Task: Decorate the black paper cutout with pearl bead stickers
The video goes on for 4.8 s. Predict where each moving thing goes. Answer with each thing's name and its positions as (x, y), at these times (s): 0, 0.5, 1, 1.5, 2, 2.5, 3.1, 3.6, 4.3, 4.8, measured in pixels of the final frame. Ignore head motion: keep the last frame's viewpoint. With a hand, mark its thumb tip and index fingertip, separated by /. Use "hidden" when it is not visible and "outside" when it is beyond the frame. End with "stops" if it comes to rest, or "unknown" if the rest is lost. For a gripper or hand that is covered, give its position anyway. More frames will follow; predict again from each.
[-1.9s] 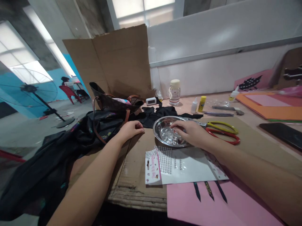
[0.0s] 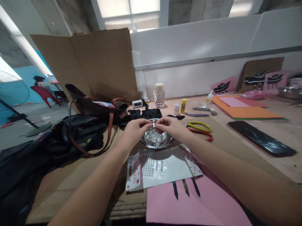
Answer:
right hand: (156, 126)/(156, 128) (155, 126)/(156, 127) (156, 124)/(154, 125) (157, 124)/(156, 124) (158, 122)/(155, 123) (156, 123)/(155, 124) (155, 128)/(157, 120) (155, 127)/(159, 121) stops

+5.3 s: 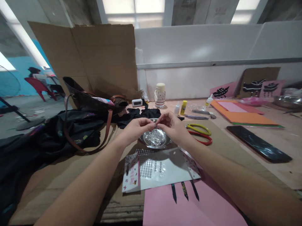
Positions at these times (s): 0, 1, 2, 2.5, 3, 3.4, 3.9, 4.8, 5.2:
left hand: (156, 125)/(154, 128) (155, 121)/(155, 123) (158, 124)/(159, 126) (155, 125)/(158, 127) (157, 123)/(158, 128) (155, 124)/(157, 129) (155, 125)/(157, 130) (159, 123)/(155, 129) (152, 121)/(149, 124)
right hand: (157, 125)/(161, 121) (159, 124)/(150, 119) (158, 122)/(158, 121) (156, 124)/(157, 123) (157, 122)/(158, 122) (155, 123)/(158, 123) (156, 125)/(158, 124) (158, 124)/(156, 123) (158, 125)/(158, 125)

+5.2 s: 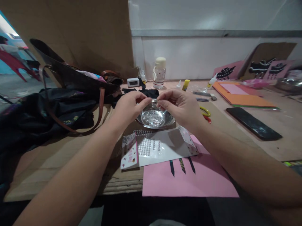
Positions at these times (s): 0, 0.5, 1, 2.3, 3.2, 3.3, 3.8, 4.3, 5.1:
pearl bead sticker sheet: (158, 148) (158, 148) (158, 148) (158, 148) (158, 148) (158, 148) (158, 148) (158, 148) (152, 143)
small strip of pearl beads: (156, 101) (162, 137) (160, 140) (161, 140) (161, 142) (160, 143) (160, 143) (160, 143) hidden
left hand: (151, 99)/(148, 104) (136, 109)/(137, 103) (137, 109)/(138, 102) (157, 127)/(146, 129) (155, 140)/(149, 143) (155, 139)/(149, 143) (154, 140)/(149, 143) (156, 141)/(149, 142) (150, 130)/(139, 132)
right hand: (158, 104)/(158, 103) (166, 136)/(163, 139) (162, 138)/(160, 140) (165, 139)/(162, 141) (164, 141)/(162, 144) (165, 140)/(163, 144) (166, 142)/(164, 144) (165, 143)/(162, 146) (179, 107)/(176, 110)

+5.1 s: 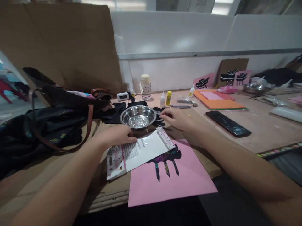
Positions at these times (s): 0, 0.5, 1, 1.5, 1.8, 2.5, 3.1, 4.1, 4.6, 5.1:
pearl bead sticker sheet: (141, 151) (141, 152) (141, 153) (142, 152) (144, 150) (135, 143) (135, 141) (137, 140) (133, 142) (131, 148)
pink paper with black cutout: (169, 173) (169, 173) (169, 173) (169, 173) (169, 173) (165, 168) (162, 165) (164, 169) stops
metal tweezers: (161, 124) (161, 124) (160, 122) (159, 126) (163, 116) (168, 145) (175, 183) (150, 131) (143, 139) (144, 143)
left hand: (137, 139)/(128, 142) (138, 144)/(131, 145) (142, 148)/(132, 146) (139, 143)/(133, 147) (147, 168)/(148, 137) (132, 153)/(137, 136) (136, 150)/(135, 134) (132, 144)/(134, 132) (132, 145)/(136, 131) (127, 151)/(130, 141)
right hand: (162, 115)/(160, 118) (163, 116)/(162, 119) (164, 120)/(162, 121) (161, 124)/(161, 126) (166, 115)/(164, 115) unknown

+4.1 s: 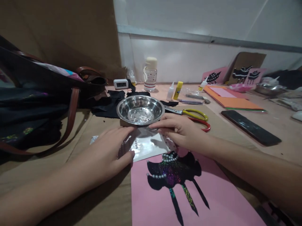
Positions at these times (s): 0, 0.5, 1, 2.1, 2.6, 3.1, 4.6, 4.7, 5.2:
pearl bead sticker sheet: (141, 143) (134, 147) (131, 154) (138, 154) stops
metal tweezers: (160, 133) (150, 143) (150, 149) (145, 151) (146, 151) (145, 150) (143, 146) (142, 146) (144, 139)
left hand: (134, 149)/(136, 131) (134, 150)/(139, 130) (126, 159)/(131, 144) (138, 154)/(139, 141) (139, 155)/(139, 140) (138, 155)/(140, 140) (139, 155)/(139, 141) (139, 155)/(140, 141) (140, 157)/(141, 141)
right hand: (162, 131)/(149, 129) (152, 144)/(149, 145) (153, 147)/(150, 148) (155, 147)/(149, 154) (153, 148)/(149, 153) (155, 145)/(149, 151) (152, 144)/(150, 149) (152, 143)/(148, 148) (147, 138)/(144, 139)

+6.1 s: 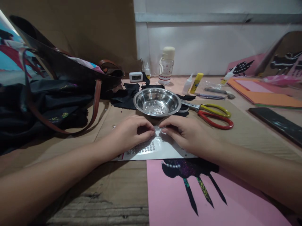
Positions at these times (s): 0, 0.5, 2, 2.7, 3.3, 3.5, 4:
metal tweezers: (159, 129) (161, 131) (173, 127) (166, 157) (167, 154) (167, 154) (173, 131)
left hand: (154, 132)/(153, 133) (151, 132)/(154, 132) (155, 131)/(156, 131) (148, 131)/(149, 130) (148, 127)/(148, 128) (148, 125)/(148, 126) (149, 127)/(148, 129)
right hand: (164, 129)/(159, 128) (163, 133)/(159, 131) (177, 128)/(171, 128) (166, 154)/(163, 157) (169, 153)/(165, 155) (169, 154)/(164, 153) (173, 131)/(171, 132)

